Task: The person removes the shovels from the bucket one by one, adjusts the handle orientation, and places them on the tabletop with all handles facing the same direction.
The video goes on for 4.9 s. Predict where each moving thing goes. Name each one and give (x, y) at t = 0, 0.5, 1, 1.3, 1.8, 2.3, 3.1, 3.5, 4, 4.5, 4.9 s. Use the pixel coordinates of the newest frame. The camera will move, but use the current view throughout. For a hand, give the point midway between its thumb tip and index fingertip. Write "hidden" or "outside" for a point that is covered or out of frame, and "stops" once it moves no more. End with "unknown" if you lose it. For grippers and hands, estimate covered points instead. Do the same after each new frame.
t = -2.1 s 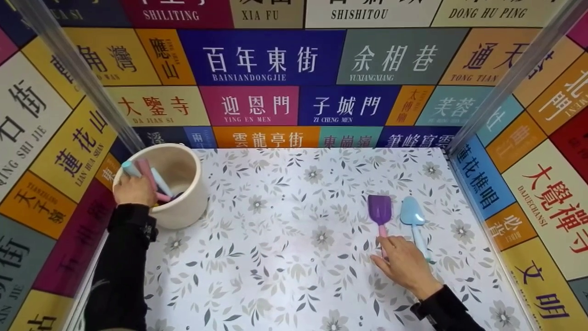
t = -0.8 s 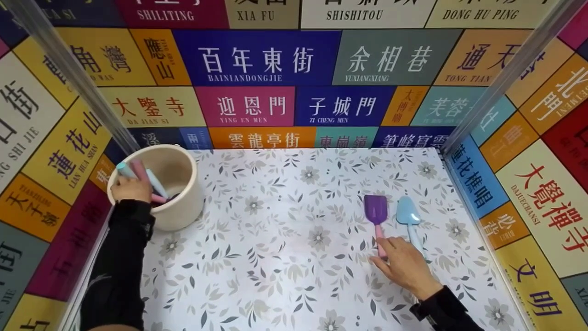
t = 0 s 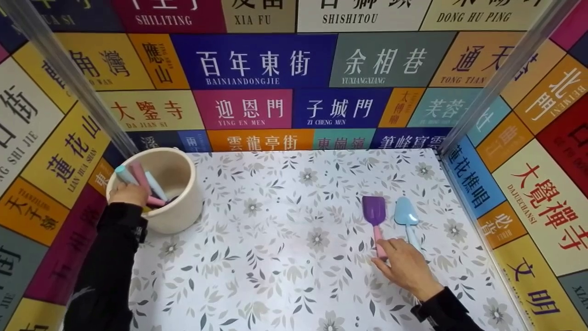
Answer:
green shovel with yellow handle: hidden (144, 208) (132, 204) (127, 201) (131, 191) (133, 184) (207, 189) (253, 201) (291, 216) (300, 220) (309, 221)
left hand: (147, 186) (137, 190) (124, 185) (117, 186) (112, 186) (111, 190) (190, 198) (238, 209) (273, 223) (283, 225) (285, 225)
right hand: (380, 246) (378, 247) (377, 247) (378, 246) (380, 245) (384, 240) (367, 219) (348, 208) (335, 199) (337, 199) (345, 198)

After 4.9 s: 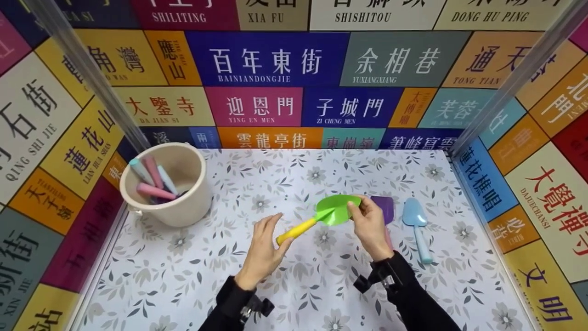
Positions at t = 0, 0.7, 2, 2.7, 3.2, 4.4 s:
green shovel with yellow handle: (317, 219) (321, 233) (296, 213) (310, 218) (311, 220) (363, 215)
left hand: (293, 222) (316, 252) (305, 234) (318, 236) (320, 238) (262, 236)
right hand: (353, 197) (348, 205) (349, 216) (320, 218) (312, 219) (366, 213)

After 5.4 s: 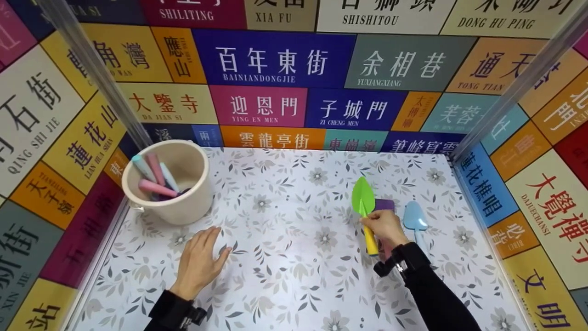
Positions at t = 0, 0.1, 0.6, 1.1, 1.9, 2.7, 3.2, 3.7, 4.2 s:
green shovel with yellow handle: (366, 217) (364, 220) (356, 228) stops
left hand: (230, 233) (230, 234) (230, 236) (232, 238) (232, 237) (241, 227) (222, 205) (180, 166) (181, 177)
right hand: (368, 216) (366, 218) (359, 228) (358, 229) (369, 215) (392, 218) stops

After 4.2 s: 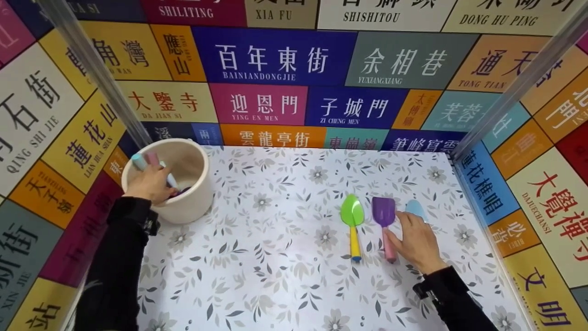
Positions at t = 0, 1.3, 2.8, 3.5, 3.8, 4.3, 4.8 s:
purple shovel with pink handle: (174, 192) (175, 191) (166, 192) (155, 184) (153, 186) (158, 182) (219, 161)
left hand: (181, 176) (179, 186) (163, 167) (146, 180) (140, 194) (152, 189) (216, 169)
right hand: (397, 217) (396, 218) (395, 217) (394, 218) (395, 218) (394, 214) (373, 184)

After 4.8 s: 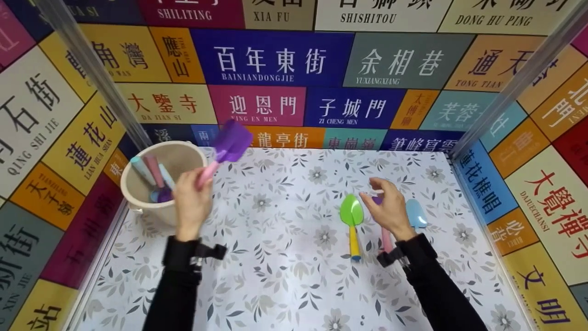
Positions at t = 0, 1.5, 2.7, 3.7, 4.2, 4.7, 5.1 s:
purple shovel with pink handle: (218, 162) (318, 191) (319, 200) (309, 192) (317, 195) (318, 194) (328, 194)
left hand: (216, 170) (307, 195) (322, 223) (323, 210) (330, 213) (330, 213) (312, 204)
right hand: (371, 183) (343, 174) (337, 178) (329, 188) (321, 192) (323, 191) (333, 190)

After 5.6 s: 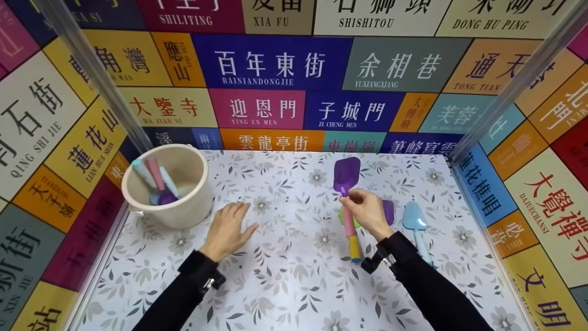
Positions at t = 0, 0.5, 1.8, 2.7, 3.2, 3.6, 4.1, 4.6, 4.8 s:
purple shovel with pink handle: (345, 195) (342, 198) (318, 229) stops
left hand: (260, 210) (236, 213) (228, 225) (228, 227) (228, 226) (229, 224) (231, 222) (233, 219) (233, 217)
right hand: (349, 191) (346, 194) (322, 225) (323, 225) (335, 212) (352, 209) (370, 216) (386, 223) (388, 222)

